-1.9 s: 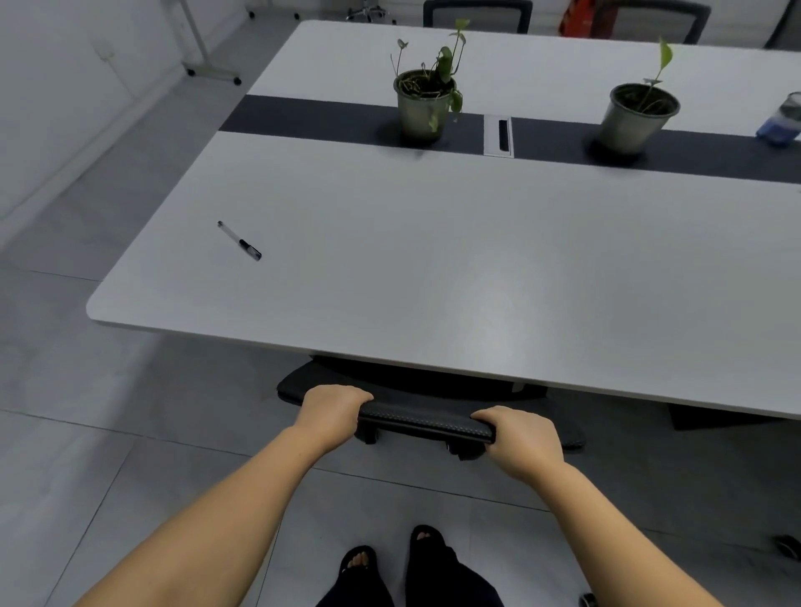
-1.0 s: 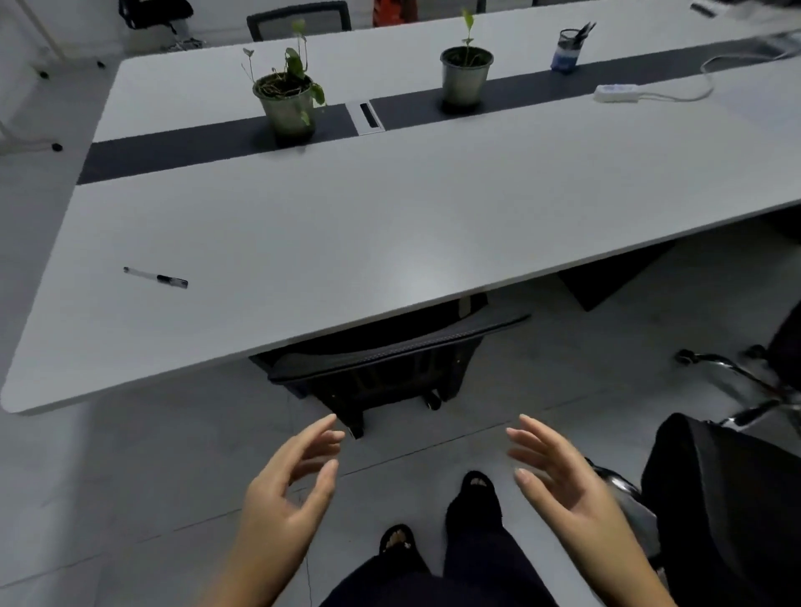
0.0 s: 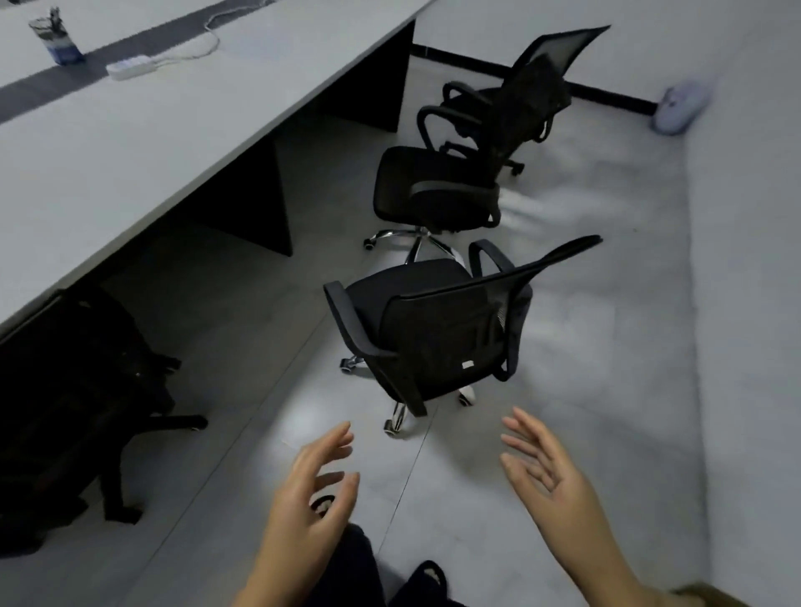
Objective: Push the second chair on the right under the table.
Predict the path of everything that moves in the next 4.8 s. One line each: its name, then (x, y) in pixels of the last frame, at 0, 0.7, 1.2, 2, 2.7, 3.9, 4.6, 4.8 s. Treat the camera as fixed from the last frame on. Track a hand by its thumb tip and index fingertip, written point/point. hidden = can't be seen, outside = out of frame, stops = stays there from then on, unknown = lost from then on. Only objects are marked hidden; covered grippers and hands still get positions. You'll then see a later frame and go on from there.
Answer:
black mesh office chair with chrome base: (432, 325) (432, 325) (443, 316) (411, 296) (310, 269) (254, 210) (249, 183) (427, 74)
left hand: (358, 476)/(358, 426) (507, 274)/(515, 238) (463, 322)/(470, 300) (454, 283)/(447, 274) (308, 244)/(297, 240) (216, 173)/(208, 173) (214, 112)/(195, 123) (216, 105)/(201, 103)
right hand: (497, 460)/(505, 412) (612, 278)/(623, 244) (561, 279)/(543, 264) (497, 223)/(491, 220) (366, 197)/(361, 189) (275, 134)/(272, 126) (250, 90)/(230, 79) (269, 87)/(255, 71)

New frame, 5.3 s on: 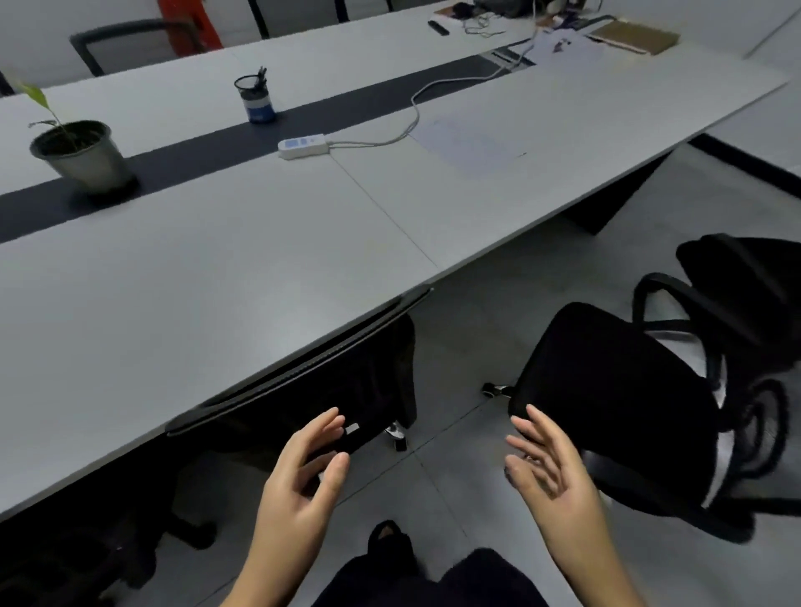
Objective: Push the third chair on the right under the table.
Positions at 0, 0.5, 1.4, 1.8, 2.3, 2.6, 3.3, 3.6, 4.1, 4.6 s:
black mesh office chair with chrome base: (638, 407) (638, 407) (638, 407) (638, 407) (638, 407) outside outside (778, 327) (673, 267) (610, 224)
left hand: (347, 463)/(349, 412) outside outside outside outside outside outside outside (661, 307)/(659, 285) (578, 251)/(577, 235)
right hand: (509, 465)/(523, 406) outside outside outside outside outside outside outside (747, 271)/(722, 267) (663, 219)/(641, 217)

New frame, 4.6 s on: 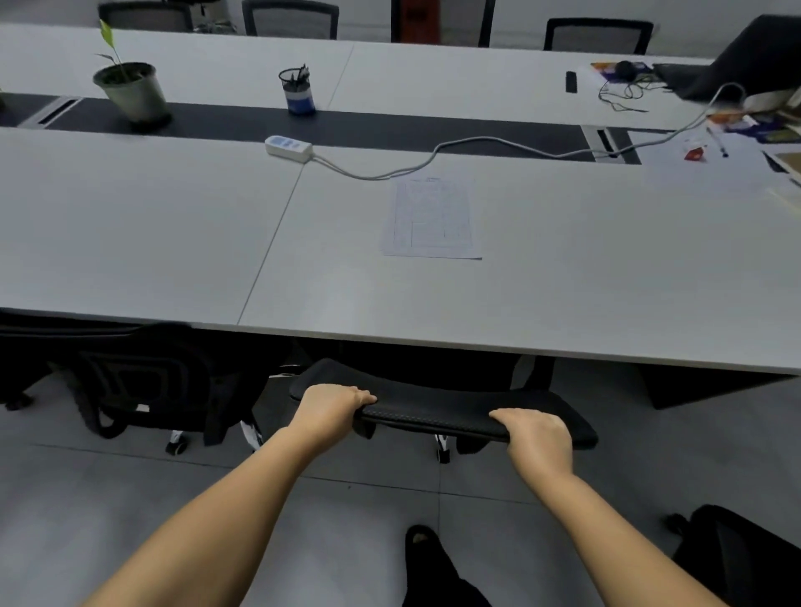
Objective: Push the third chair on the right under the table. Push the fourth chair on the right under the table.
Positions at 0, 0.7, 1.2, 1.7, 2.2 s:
black mesh office chair with chrome base: (438, 400) (416, 391) (412, 393) (394, 415) (394, 415)
left hand: (351, 402)/(381, 384) (319, 405)/(349, 395) (341, 403)/(361, 373) (288, 507)/(306, 439) outside
right hand: (519, 445)/(494, 421) (494, 442)/(470, 415) (467, 429)/(465, 385) (480, 572)/(516, 502) outside

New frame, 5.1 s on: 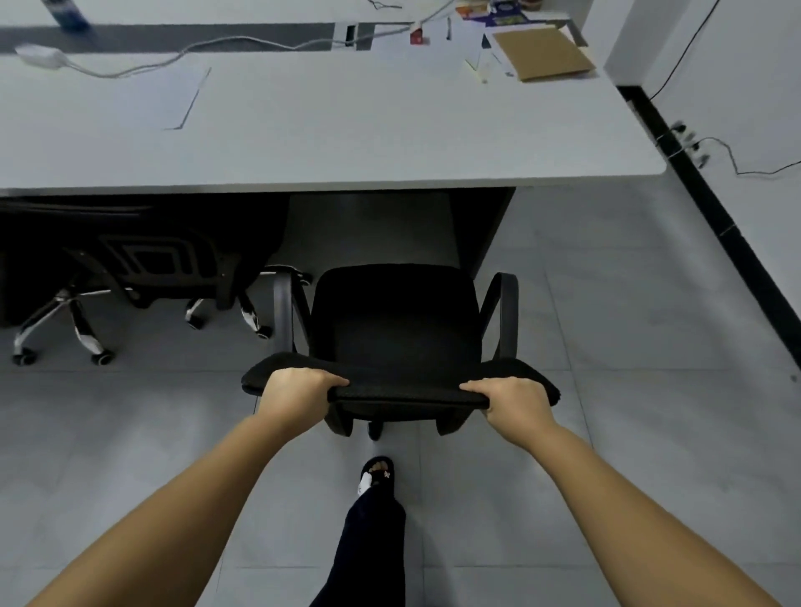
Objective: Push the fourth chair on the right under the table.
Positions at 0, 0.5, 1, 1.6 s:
black mesh office chair: (398, 350) (380, 243) (393, 201) (397, 195)
left hand: (328, 384)/(352, 369) (321, 257)/(341, 249) (340, 204)/(356, 197) (342, 196)/(358, 183)
right hand: (479, 395)/(458, 376) (447, 269)/(429, 259) (455, 205)/(434, 200) (451, 196)/(432, 188)

